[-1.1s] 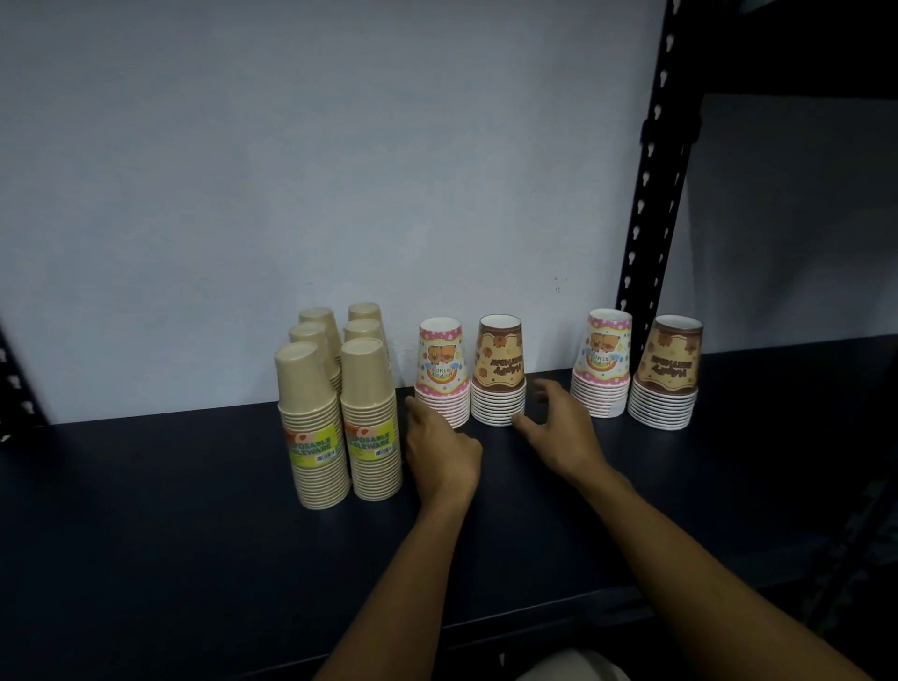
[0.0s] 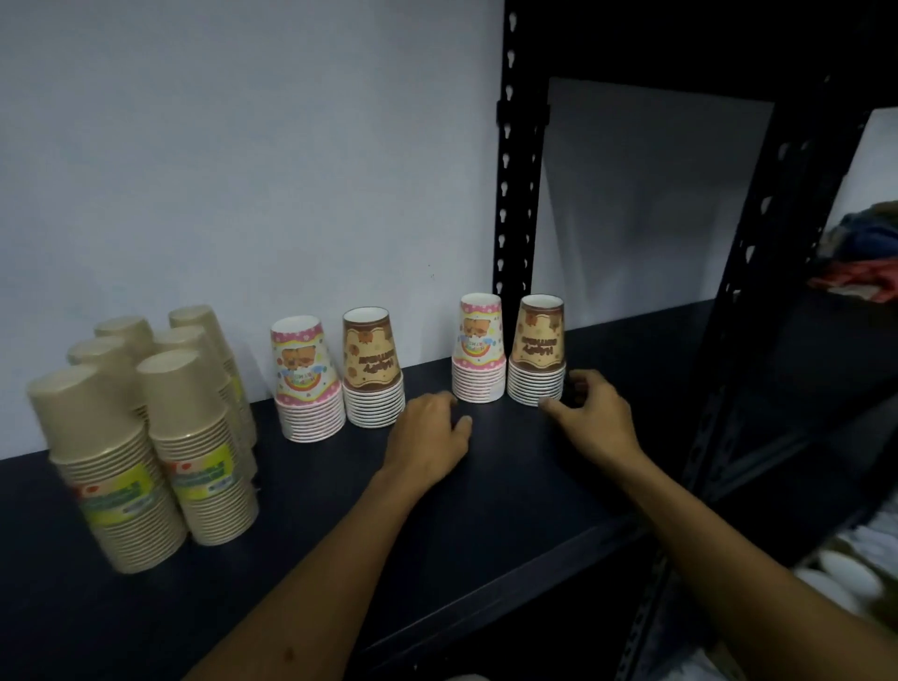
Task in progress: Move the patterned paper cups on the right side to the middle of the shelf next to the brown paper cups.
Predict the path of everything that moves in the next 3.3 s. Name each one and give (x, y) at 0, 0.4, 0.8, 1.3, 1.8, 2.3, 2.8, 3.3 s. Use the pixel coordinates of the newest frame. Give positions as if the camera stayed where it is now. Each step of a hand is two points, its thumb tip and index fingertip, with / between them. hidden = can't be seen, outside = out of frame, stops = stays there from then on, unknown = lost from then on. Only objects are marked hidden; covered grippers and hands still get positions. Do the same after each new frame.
pink patterned paper cup stack: (478, 347) (478, 347) (482, 346) (477, 357) (452, 387) (381, 420) (320, 421) (317, 413)
brown Happy Birthday paper cup stack: (537, 350) (537, 350) (538, 349) (535, 356) (517, 380) (468, 406) (399, 409) (395, 397)
left hand: (469, 412)/(455, 401) (485, 380)/(437, 337) (494, 379)/(471, 342) (492, 394)/(463, 354) (475, 430)/(441, 384) (410, 465)/(368, 415) (353, 460)/(290, 421) (349, 450)/(294, 420)
right hand: (542, 401)/(567, 375) (523, 367)/(559, 336) (521, 377)/(546, 339) (519, 384)/(541, 346) (505, 415)/(524, 367) (459, 446)/(475, 389) (387, 449)/(409, 391) (381, 438)/(410, 376)

